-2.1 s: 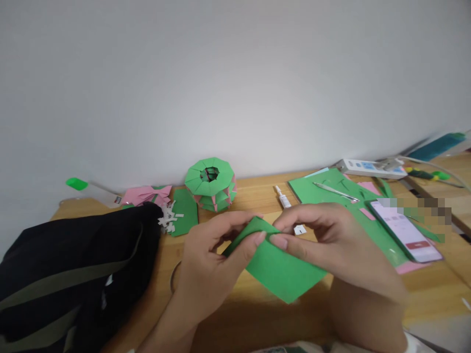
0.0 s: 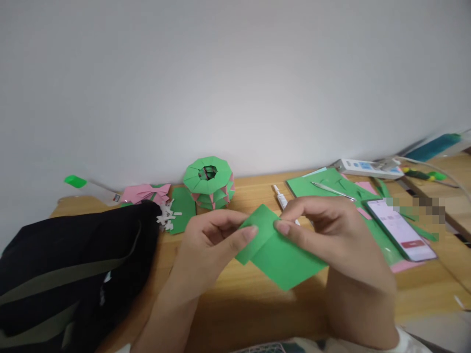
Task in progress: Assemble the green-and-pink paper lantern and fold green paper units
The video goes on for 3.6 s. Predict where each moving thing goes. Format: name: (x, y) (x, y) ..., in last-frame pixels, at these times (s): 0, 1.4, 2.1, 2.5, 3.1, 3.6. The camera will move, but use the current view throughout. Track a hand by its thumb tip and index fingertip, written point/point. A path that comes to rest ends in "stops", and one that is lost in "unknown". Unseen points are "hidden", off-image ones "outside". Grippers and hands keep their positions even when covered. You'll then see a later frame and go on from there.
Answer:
green paper sheet: (278, 249) (264, 257) (264, 252) (266, 254) (250, 247) (280, 270)
left hand: (259, 227)/(260, 225) (235, 240)/(245, 237) (261, 224)/(270, 232) (262, 228)/(273, 238) (242, 229)/(255, 230) (262, 253)/(278, 257)
right hand: (274, 225)/(281, 238) (285, 255)/(285, 265) (275, 224)/(274, 229) (278, 228)/(281, 237) (302, 225)/(304, 226) (298, 255)/(289, 265)

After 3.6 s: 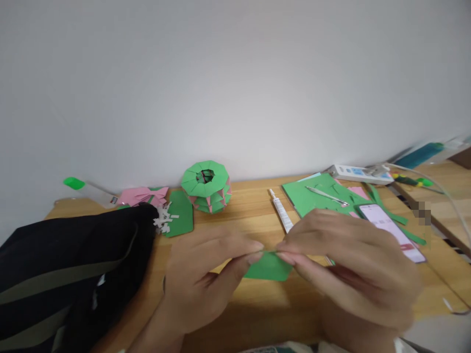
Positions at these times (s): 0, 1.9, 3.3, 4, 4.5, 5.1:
green paper sheet: (268, 266) (252, 211) (255, 231) (232, 219) (247, 231) (245, 231)
right hand: (284, 252)/(275, 259) (259, 209)/(271, 199) (256, 223)/(263, 227) (251, 221)/(262, 228) (258, 222)/(256, 214) (260, 224)/(261, 228)

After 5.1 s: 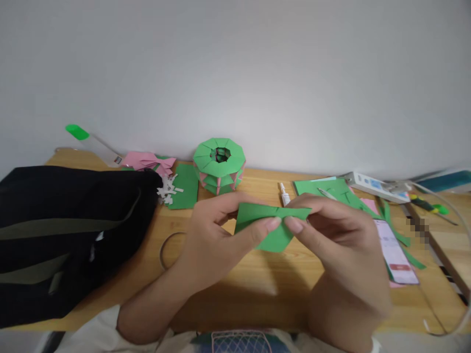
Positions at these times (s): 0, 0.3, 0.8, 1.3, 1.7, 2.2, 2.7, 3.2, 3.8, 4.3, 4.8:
green paper sheet: (268, 225) (267, 227) (271, 229) (271, 228) (270, 229) (269, 228) (272, 233) (269, 225) (262, 217) (271, 232) (268, 239)
left hand: (274, 219)/(273, 222) (277, 220)/(270, 236) (279, 223)/(272, 236) (278, 222)/(276, 234) (277, 220)/(274, 231) (275, 217)/(267, 233) (275, 220)/(271, 230) (272, 215)/(270, 226) (264, 207)/(263, 214) (264, 223)/(267, 229) (263, 229)/(261, 236)
right hand: (286, 221)/(288, 225) (284, 225)/(288, 231) (286, 227)/(291, 234) (284, 225)/(291, 234) (283, 225)/(289, 231) (295, 221)/(298, 224) (304, 217)/(308, 221) (282, 223)/(292, 232) (290, 222)/(293, 223) (284, 224)/(280, 232) (272, 231)/(270, 241)

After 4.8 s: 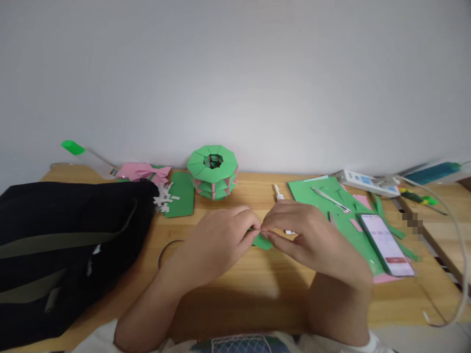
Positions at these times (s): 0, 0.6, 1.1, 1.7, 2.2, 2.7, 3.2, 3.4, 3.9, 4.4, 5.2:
green paper sheet: (261, 239) (264, 236) (261, 229) (258, 231) (268, 213) (271, 226) (286, 219) (287, 234) (290, 243) (285, 229) (288, 204)
left hand: (256, 230)/(255, 237) (258, 222)/(256, 220) (255, 216)/(258, 223) (250, 203)/(252, 199) (265, 219)/(261, 200) (263, 222)/(260, 194) (267, 256)/(265, 231) (279, 281)/(280, 229) (268, 274)/(283, 236) (260, 270)/(271, 231) (221, 182)/(251, 174)
right hand: (265, 232)/(263, 242) (274, 227)/(272, 239) (284, 220)/(279, 228) (280, 205)/(280, 215) (303, 197)/(298, 207) (301, 232)/(295, 204) (311, 253)/(344, 204) (315, 269)/(347, 207) (351, 242)/(374, 168) (318, 255)/(352, 184) (296, 233)/(305, 225)

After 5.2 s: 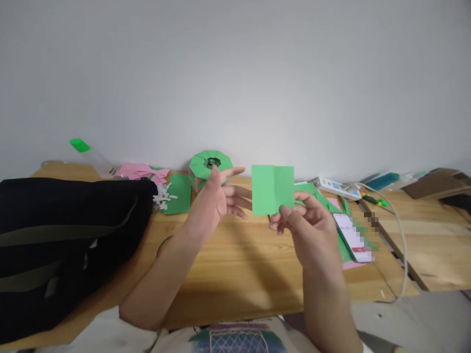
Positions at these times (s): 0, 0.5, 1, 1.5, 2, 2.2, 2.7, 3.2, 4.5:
green paper sheet: (273, 189) (265, 210) (257, 247) stops
left hand: (229, 168)/(246, 169) (259, 205)/(262, 201) (241, 246)/(247, 233) (236, 267)/(243, 259) (237, 269)/(244, 253) stops
right hand: (279, 208)/(285, 204) (271, 224)/(265, 214) (262, 244)/(256, 245) (255, 250)/(252, 249) (255, 245)/(255, 248) (255, 245)/(256, 248) (255, 246)/(256, 248) (255, 245)/(256, 250) (252, 266)/(249, 251)

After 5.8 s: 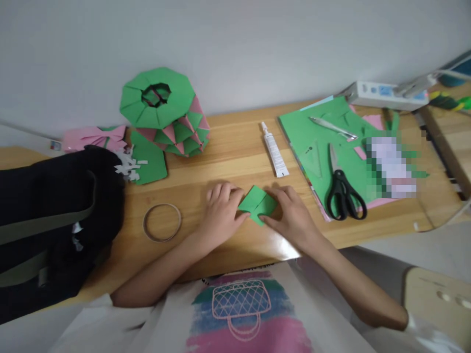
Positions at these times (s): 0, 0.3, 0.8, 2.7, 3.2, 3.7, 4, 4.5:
green paper sheet: (258, 204) (254, 214) (247, 201) (222, 118) (214, 115) hidden (174, 118) (166, 98)
left hand: (246, 212)/(244, 196) (245, 212)/(250, 199) (248, 207)/(244, 181) (209, 125)/(198, 112) (203, 122)/(195, 110) (148, 115)/(168, 99) (145, 117)/(160, 95) (158, 119)/(165, 77)
right hand: (262, 212)/(264, 189) (263, 203)/(262, 202) (257, 195)/(257, 174) unknown

